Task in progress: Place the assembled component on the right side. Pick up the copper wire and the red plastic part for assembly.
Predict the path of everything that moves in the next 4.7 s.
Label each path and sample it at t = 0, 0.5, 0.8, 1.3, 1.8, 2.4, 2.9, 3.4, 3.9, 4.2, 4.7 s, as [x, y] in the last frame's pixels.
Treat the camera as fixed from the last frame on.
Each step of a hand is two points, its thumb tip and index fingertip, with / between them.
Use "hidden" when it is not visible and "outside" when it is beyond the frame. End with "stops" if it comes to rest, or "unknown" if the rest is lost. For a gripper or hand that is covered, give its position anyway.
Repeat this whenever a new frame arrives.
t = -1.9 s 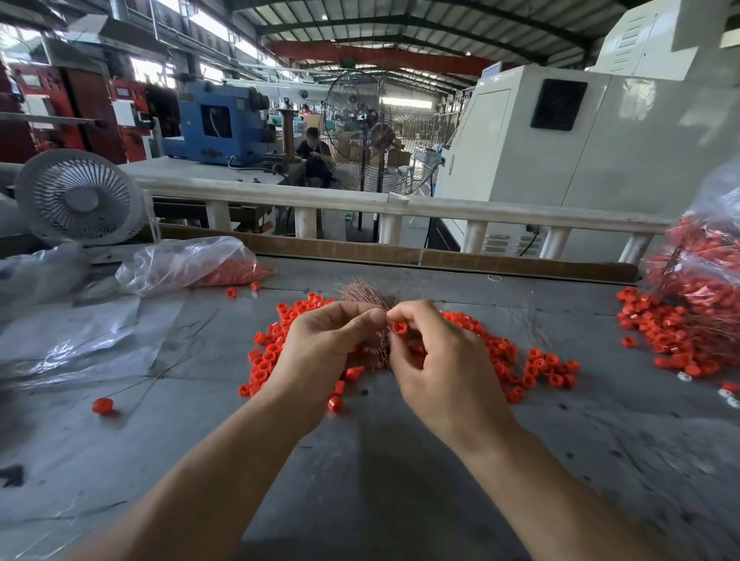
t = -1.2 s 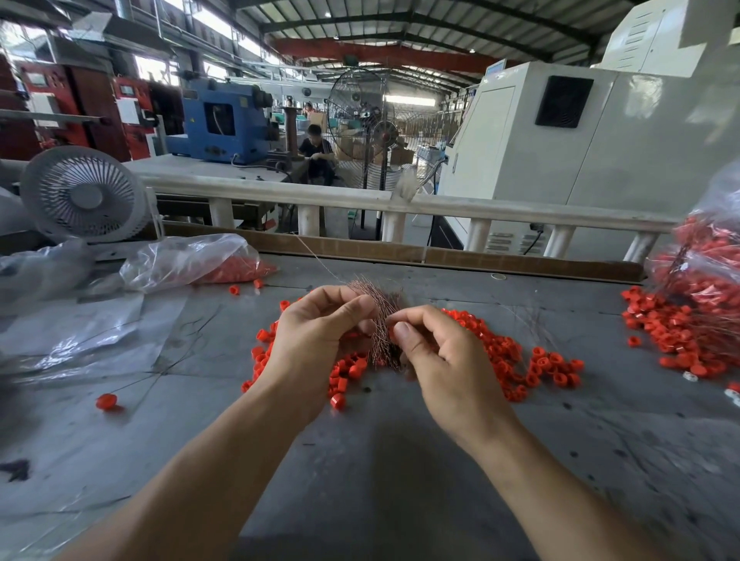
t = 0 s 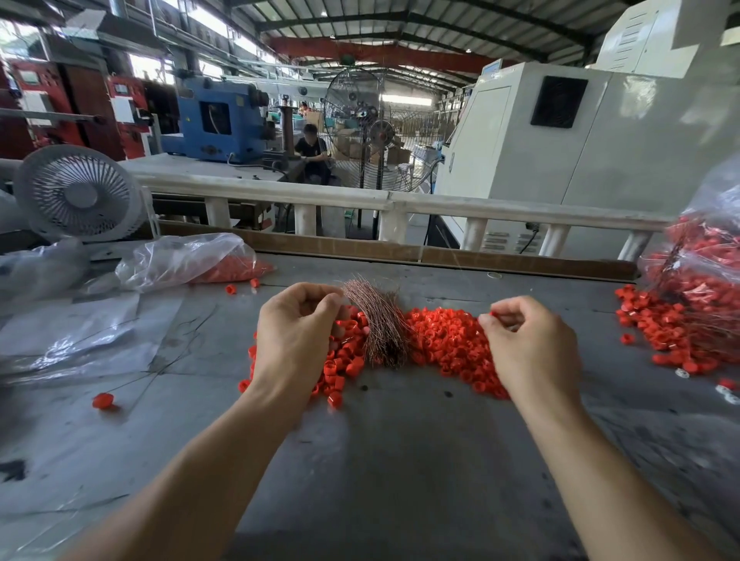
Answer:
thin copper wire: hidden hidden hidden hidden hidden hidden hidden [395, 334] [473, 285] [455, 301] [423, 319]
left hand: [331, 298]/[340, 294] [335, 327]/[346, 328] [345, 336]/[345, 340] [385, 347]/[370, 334] [366, 336]/[358, 340] [356, 331]/[348, 346] [389, 336]/[377, 346] [395, 335]/[382, 342] [369, 344]/[365, 330] [334, 333]/[337, 339] [369, 358]/[355, 354]
right hand: [488, 313]/[494, 312] [525, 347]/[535, 341] [446, 334]/[447, 338] [401, 346]/[407, 349] [400, 344]/[406, 353] [400, 342]/[405, 352] [398, 352]/[379, 344] [403, 332]/[394, 330] [482, 288]/[468, 283] [465, 307]/[448, 302] [431, 321]/[422, 321]

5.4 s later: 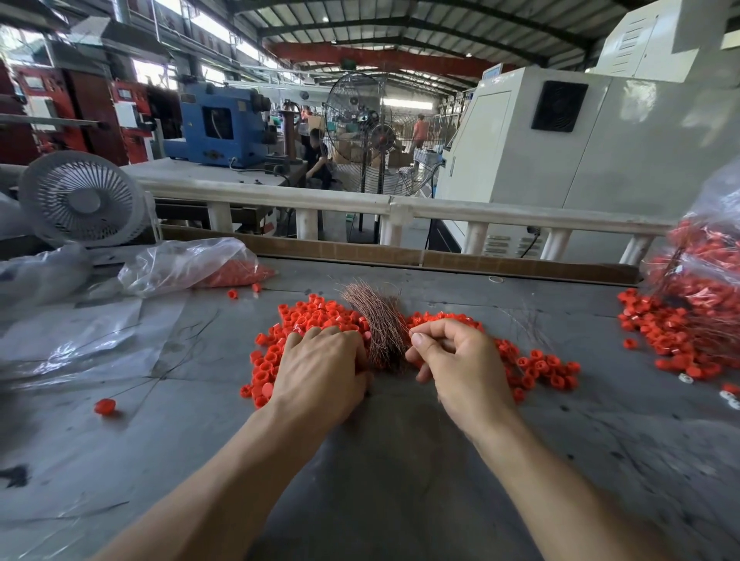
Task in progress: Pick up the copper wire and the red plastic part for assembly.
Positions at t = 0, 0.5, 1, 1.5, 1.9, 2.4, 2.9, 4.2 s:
red plastic cap: hidden hidden hidden hidden [355, 315] [368, 315] [381, 315] [389, 324]
thin copper wire: [410, 332] [408, 334] [407, 333] [403, 333] [400, 332] [397, 324] [402, 318] [397, 327]
left hand: [376, 366]/[364, 355] [373, 368]/[360, 356] [343, 363]/[356, 351] [347, 333]/[368, 328] [354, 325]/[363, 303] [379, 330]/[382, 318] [378, 327]/[379, 309] [377, 325]/[398, 314]
right hand: [419, 334]/[410, 337] [416, 336]/[409, 338] [416, 337]/[408, 340] [409, 336]/[403, 340] [408, 336]/[402, 337] [405, 323]/[398, 321] [413, 317]/[405, 314] [396, 330]/[395, 335]

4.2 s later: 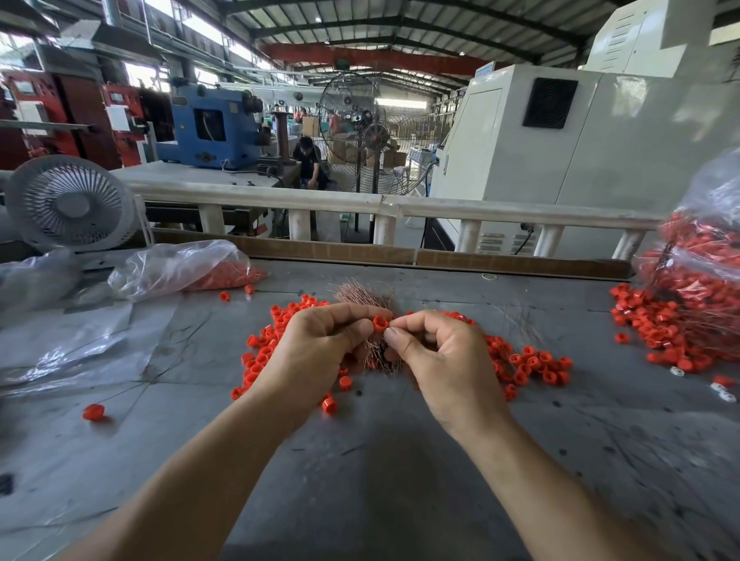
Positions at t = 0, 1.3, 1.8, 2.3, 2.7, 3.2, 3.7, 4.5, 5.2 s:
right hand: [386, 329]/[385, 334] [387, 328]/[389, 336] [392, 328]/[385, 328] [390, 329]/[387, 329] [390, 329]/[386, 327] [398, 330]/[382, 322] [393, 325]/[389, 315] [455, 327]/[452, 333] [438, 355]/[439, 358]

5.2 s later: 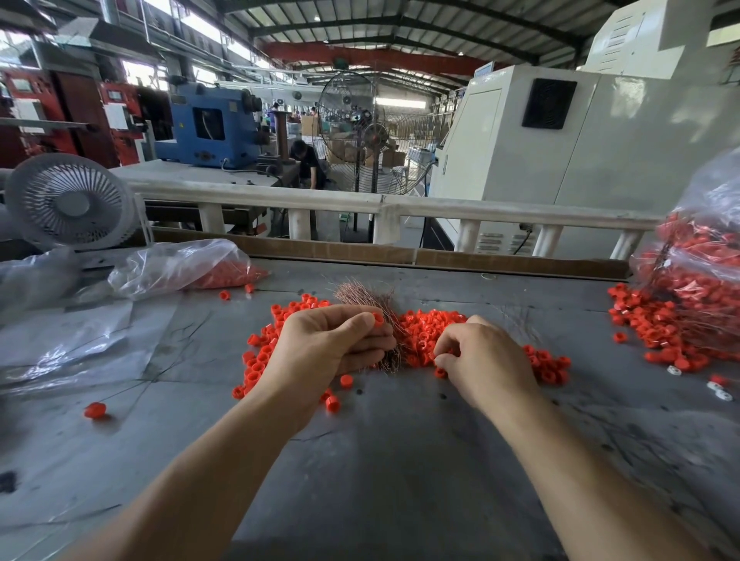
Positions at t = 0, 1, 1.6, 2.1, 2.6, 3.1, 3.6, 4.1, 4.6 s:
red plastic cap: [378, 319] [379, 320] [383, 320] [388, 319] [392, 320] [392, 321] [392, 324] [396, 323] [387, 327]
small red plastic insert: [441, 371] hidden [405, 319] [399, 316] [395, 318] hidden hidden hidden hidden
left hand: [368, 318]/[380, 317] [370, 320]/[382, 320] [373, 321]/[386, 317] [379, 320]/[392, 315] [383, 324]/[397, 318] [383, 326]/[396, 320] [381, 324]/[395, 326] [377, 320]/[391, 327] [375, 306]/[397, 341]
right hand: [438, 354]/[439, 357] [440, 334]/[438, 339] [407, 325]/[405, 321] [402, 321]/[400, 315] [402, 324]/[397, 320] [401, 328]/[394, 323] [386, 330]/[393, 320] [399, 326]/[404, 327] [379, 332]/[384, 323]

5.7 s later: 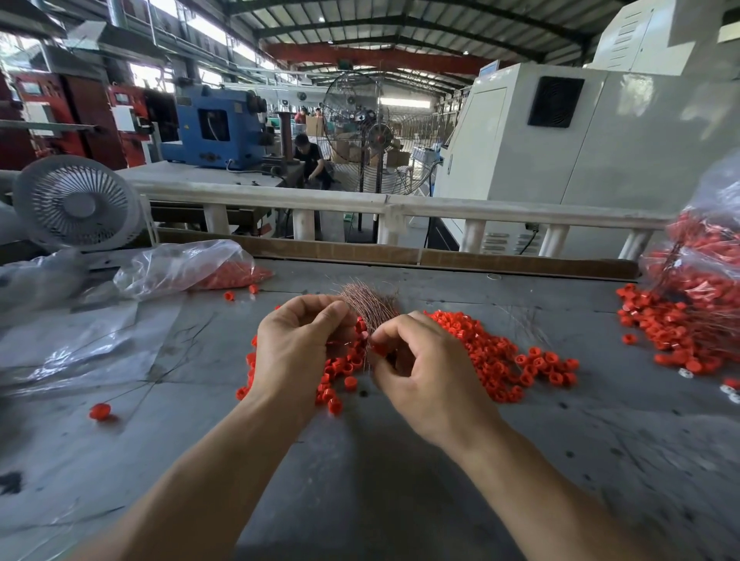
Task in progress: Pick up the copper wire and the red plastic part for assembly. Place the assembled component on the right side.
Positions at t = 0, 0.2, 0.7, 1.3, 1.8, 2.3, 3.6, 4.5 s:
red plastic cap: [379, 348] [379, 351] [503, 316] hidden hidden hidden hidden hidden
red plastic cap: hidden hidden hidden hidden hidden hidden [340, 404] [374, 318]
thin copper wire: hidden hidden hidden hidden hidden hidden [512, 275] [402, 323]
left hand: [346, 306]/[349, 310] [343, 305]/[346, 307] [352, 320]/[359, 312] [342, 318]/[351, 318] [367, 366]/[351, 363] [351, 338]/[346, 348] [338, 404]/[357, 403] [371, 328]/[375, 311]
right hand: [372, 356]/[373, 346] [369, 357]/[370, 349] [500, 315]/[504, 315] [522, 337]/[528, 327] [422, 339]/[424, 351] [416, 339]/[416, 350] [506, 293]/[503, 289] [410, 327]/[404, 330]

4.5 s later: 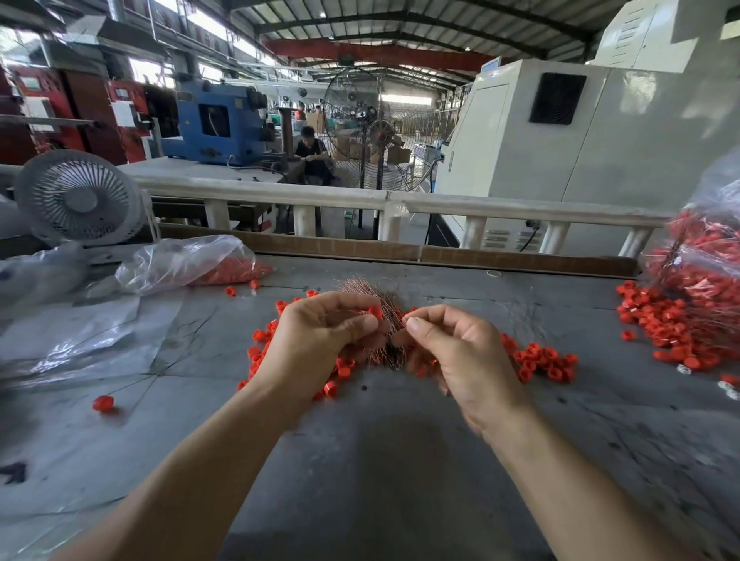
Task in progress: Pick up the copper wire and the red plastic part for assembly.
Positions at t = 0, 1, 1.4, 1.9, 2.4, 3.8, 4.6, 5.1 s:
red plastic cap: [375, 312] [379, 312] [380, 315] [382, 318] [390, 317] [390, 314] [376, 297] [366, 300]
left hand: [372, 322]/[376, 306] [381, 328]/[377, 308] [387, 331]/[378, 314] [392, 334]/[380, 315] [383, 328]/[389, 310] [379, 322]/[392, 306] [366, 307]/[377, 293] [359, 307]/[365, 300]
right hand: [410, 322]/[405, 325] [404, 319]/[395, 320] [409, 315]/[407, 320] [394, 320]/[394, 330] [399, 318]/[400, 327] [401, 318]/[400, 324] [407, 321]/[393, 314] [439, 314]/[437, 311]

